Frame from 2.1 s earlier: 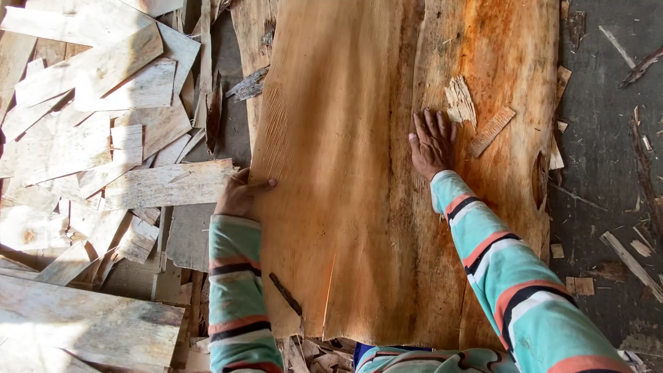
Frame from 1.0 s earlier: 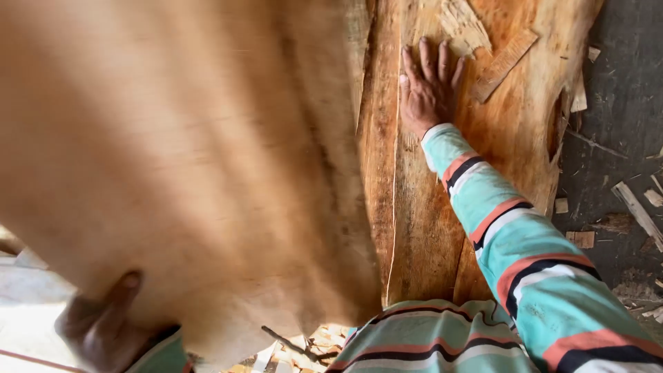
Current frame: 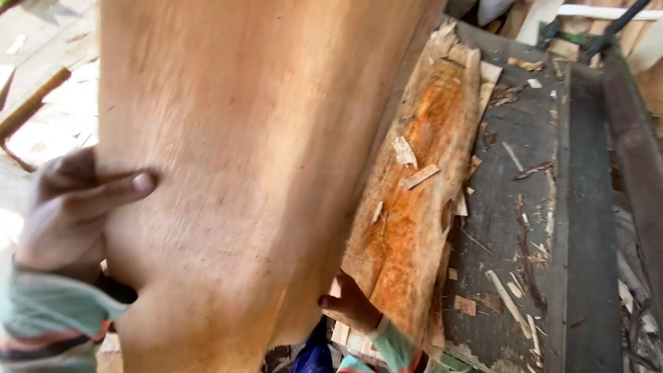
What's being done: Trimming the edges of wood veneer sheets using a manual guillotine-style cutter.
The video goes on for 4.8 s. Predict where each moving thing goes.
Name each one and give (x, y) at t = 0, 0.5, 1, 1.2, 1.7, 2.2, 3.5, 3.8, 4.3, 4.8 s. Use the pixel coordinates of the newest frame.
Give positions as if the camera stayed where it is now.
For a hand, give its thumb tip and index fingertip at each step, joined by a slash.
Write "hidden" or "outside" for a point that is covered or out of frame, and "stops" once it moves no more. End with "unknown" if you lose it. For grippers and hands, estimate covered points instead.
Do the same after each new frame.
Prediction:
light tan wood veneer sheet: (254, 114) (454, 209) (489, 257) (493, 260) (522, 260) (558, 257) (568, 247) (561, 234) (557, 226) (556, 227)
green guillotine blade arm with black handle: (634, 166) (634, 166) (634, 166) (634, 166) (634, 166) (634, 166) outside outside outside outside
left hand: (151, 184)/(153, 165) (369, 242)/(379, 238) (410, 341)/(406, 327) (419, 339)/(417, 326) (447, 365)/(443, 342) outside/(481, 361) (519, 355)/(509, 332) (513, 343)/(500, 320) (508, 321)/(496, 301) (504, 316)/(493, 296)
right hand: (323, 297)/(317, 249) (495, 370)/(488, 360) outside outside outside outside outside outside outside outside

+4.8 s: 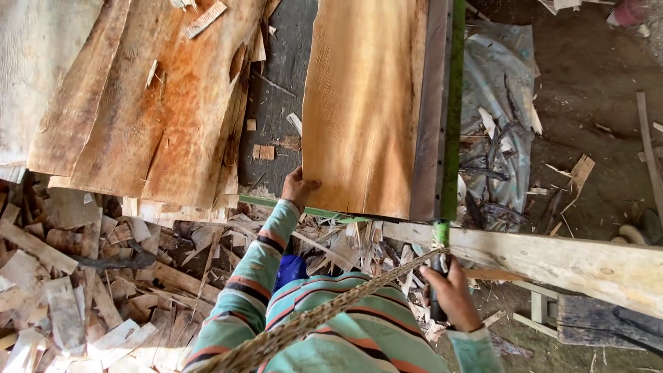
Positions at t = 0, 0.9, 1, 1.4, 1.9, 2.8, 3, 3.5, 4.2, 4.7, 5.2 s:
light tan wood veneer sheet: (365, 73) (365, 62) (365, 61) (364, 64) (355, 63) (336, 113) (328, 116) (334, 102) (337, 85) (330, 84) (365, 85)
green guillotine blade arm with black handle: (440, 119) (453, 123) (454, 127) (446, 138) (419, 132) (461, 147) stops
narrow veneer offcut strip: hidden hidden hidden hidden hidden (400, 167) (394, 170) (403, 204) (456, 243) (403, 260) hidden
left hand: (320, 179)/(315, 162) (315, 173)/(311, 156) (313, 170)/(309, 155) (312, 168)/(307, 151) (313, 166)/(307, 151) (336, 213)/(323, 186) (378, 194)/(367, 166) (382, 200)/(368, 169) (389, 203)/(369, 167) (366, 178)/(359, 168) (247, 168)/(243, 145)
right hand: (424, 265)/(431, 262) (441, 271)/(450, 273) (441, 275)/(448, 270) (432, 280)/(447, 267) (401, 265)/(418, 259) (390, 225)/(395, 235) (383, 219)/(387, 219) (381, 228)/(382, 226) (414, 300)/(415, 294) (404, 292)/(404, 289) (407, 286)/(402, 280)

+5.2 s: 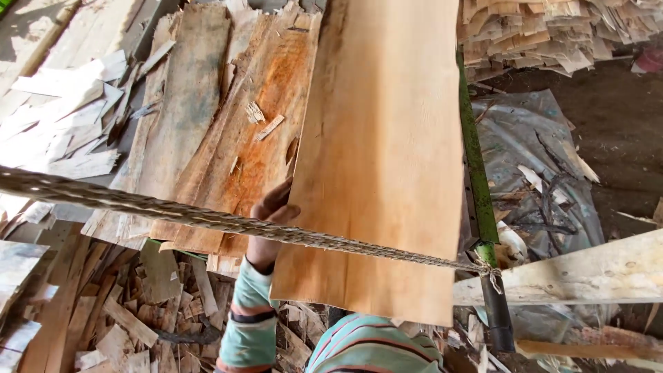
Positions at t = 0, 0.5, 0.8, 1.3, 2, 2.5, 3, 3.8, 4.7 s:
light tan wood veneer sheet: (381, 145) (362, 154) (358, 156) (381, 141) (390, 140) (392, 141) (396, 149) (339, 161) (298, 171)
green guillotine blade arm with black handle: (472, 155) (462, 164) (452, 162) (441, 154) (439, 157) (441, 164) (441, 177) (443, 168) (439, 169)
left hand: (295, 208)/(293, 191) (316, 248)/(309, 230) (329, 256)/(329, 235) (343, 226)/(345, 211) (358, 207)/(357, 191) (362, 207)/(361, 190) (358, 213)/(357, 198) (269, 243)/(273, 227) (309, 236)/(322, 238)
right hand: (451, 348)/(447, 343) (519, 304)/(492, 297) (478, 312)/(485, 303) (479, 302)/(486, 293) (475, 300)/(487, 290) (473, 303)/(483, 298) (443, 322)/(457, 309) (470, 300)/(491, 299) (479, 299)/(500, 301)

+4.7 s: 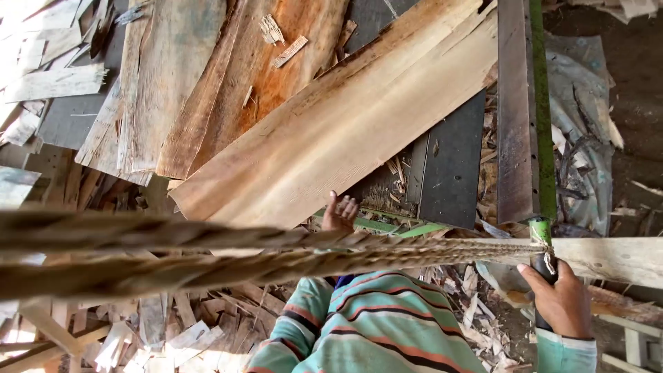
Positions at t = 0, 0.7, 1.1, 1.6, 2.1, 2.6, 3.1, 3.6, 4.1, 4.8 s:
light tan wood veneer sheet: (337, 119) (248, 120) (276, 123) (305, 119) (293, 106) (293, 101) (289, 105) (291, 98) (291, 98) (311, 92)
green guillotine blade arm with black handle: (523, 124) (524, 127) (539, 130) (511, 134) (515, 135) (508, 144) (503, 140) (511, 125) (506, 128) (557, 109)
left hand: (337, 192)/(348, 193) (268, 169)/(267, 169) (246, 151)/(238, 145) (264, 150)/(262, 150) (281, 139)/(274, 136) (285, 139)/(272, 137) (286, 145)/(270, 146) (552, 303)/(581, 272) (506, 310)/(508, 303) (355, 153)/(351, 158)
right hand: (523, 266)/(543, 267) (516, 267)/(533, 263) (526, 277)/(538, 266) (502, 271)/(518, 264) (505, 269)/(521, 263) (494, 272)/(514, 265) (496, 266)/(513, 265) (506, 266)/(515, 251) (506, 299)/(509, 286) (458, 243)/(471, 218)

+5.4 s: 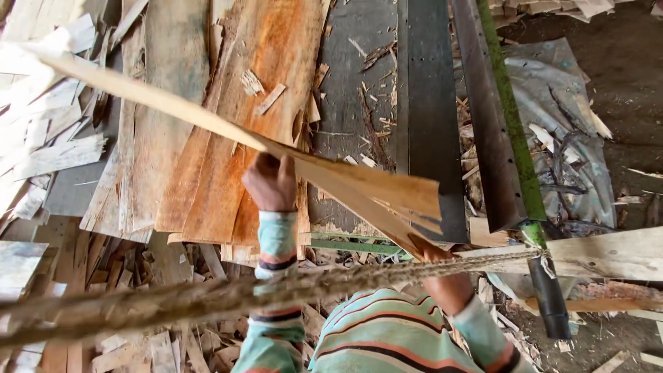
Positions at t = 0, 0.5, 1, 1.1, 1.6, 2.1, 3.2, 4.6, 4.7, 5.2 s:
light tan wood veneer sheet: (254, 143) (369, 141) (387, 133) (389, 131) (400, 114) (401, 116) (414, 124) (405, 95) (405, 97) (391, 106)
green guillotine blade arm with black handle: (495, 130) (495, 130) (495, 130) (495, 130) (478, 142) (476, 147) (511, 145) (482, 128) (481, 131) (494, 131)
left hand: (284, 148)/(284, 157) (338, 172)/(307, 146) (341, 239)/(342, 233) (341, 232)/(340, 223) (351, 188)/(351, 186) (356, 183)/(348, 172) (595, 323)/(611, 280) (364, 180)/(350, 173) (359, 177)/(355, 172) (340, 183)/(338, 171)
right hand: (425, 257)/(419, 240) (439, 266)/(441, 239) (455, 270)/(462, 271) (490, 276)/(486, 272) (494, 288)/(508, 271) (495, 284)/(512, 270) (488, 270)/(492, 264) (500, 275)/(510, 276) (500, 275)/(514, 274) (419, 276)/(435, 238)

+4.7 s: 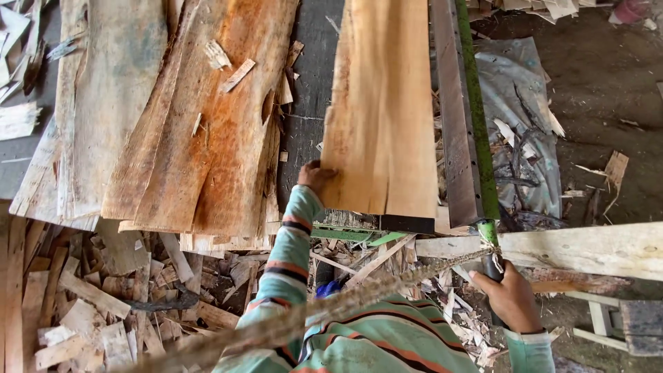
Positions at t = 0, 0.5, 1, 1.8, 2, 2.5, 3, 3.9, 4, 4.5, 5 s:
light tan wood veneer sheet: (383, 83) (366, 101) (385, 112) (385, 98) (386, 92) (388, 93) (386, 101) (393, 110) (385, 106) (386, 100) (386, 100)
green guillotine blade arm with black handle: (463, 124) (476, 127) (476, 127) (464, 122) (469, 125) (466, 131) (462, 135) (457, 150) (456, 146) (463, 137) (445, 132)
left hand: (334, 168)/(330, 161) (312, 181)/(309, 167) (362, 209)/(337, 184) (337, 199)/(329, 183) (339, 184)/(330, 169) (340, 189)/(332, 178) (341, 196)/(336, 183) (350, 191)/(340, 180) (347, 189)/(340, 180) (512, 316)/(533, 278) (434, 274)/(429, 245)
right hand: (474, 272)/(487, 270) (394, 278)/(411, 239) (369, 272)/(374, 248) (481, 274)/(484, 265) (480, 267)/(487, 261) (479, 273)/(489, 265) (478, 288)/(488, 271) (456, 282)/(472, 267) (463, 280)/(476, 269) (489, 295)/(483, 278) (451, 258)/(454, 251)

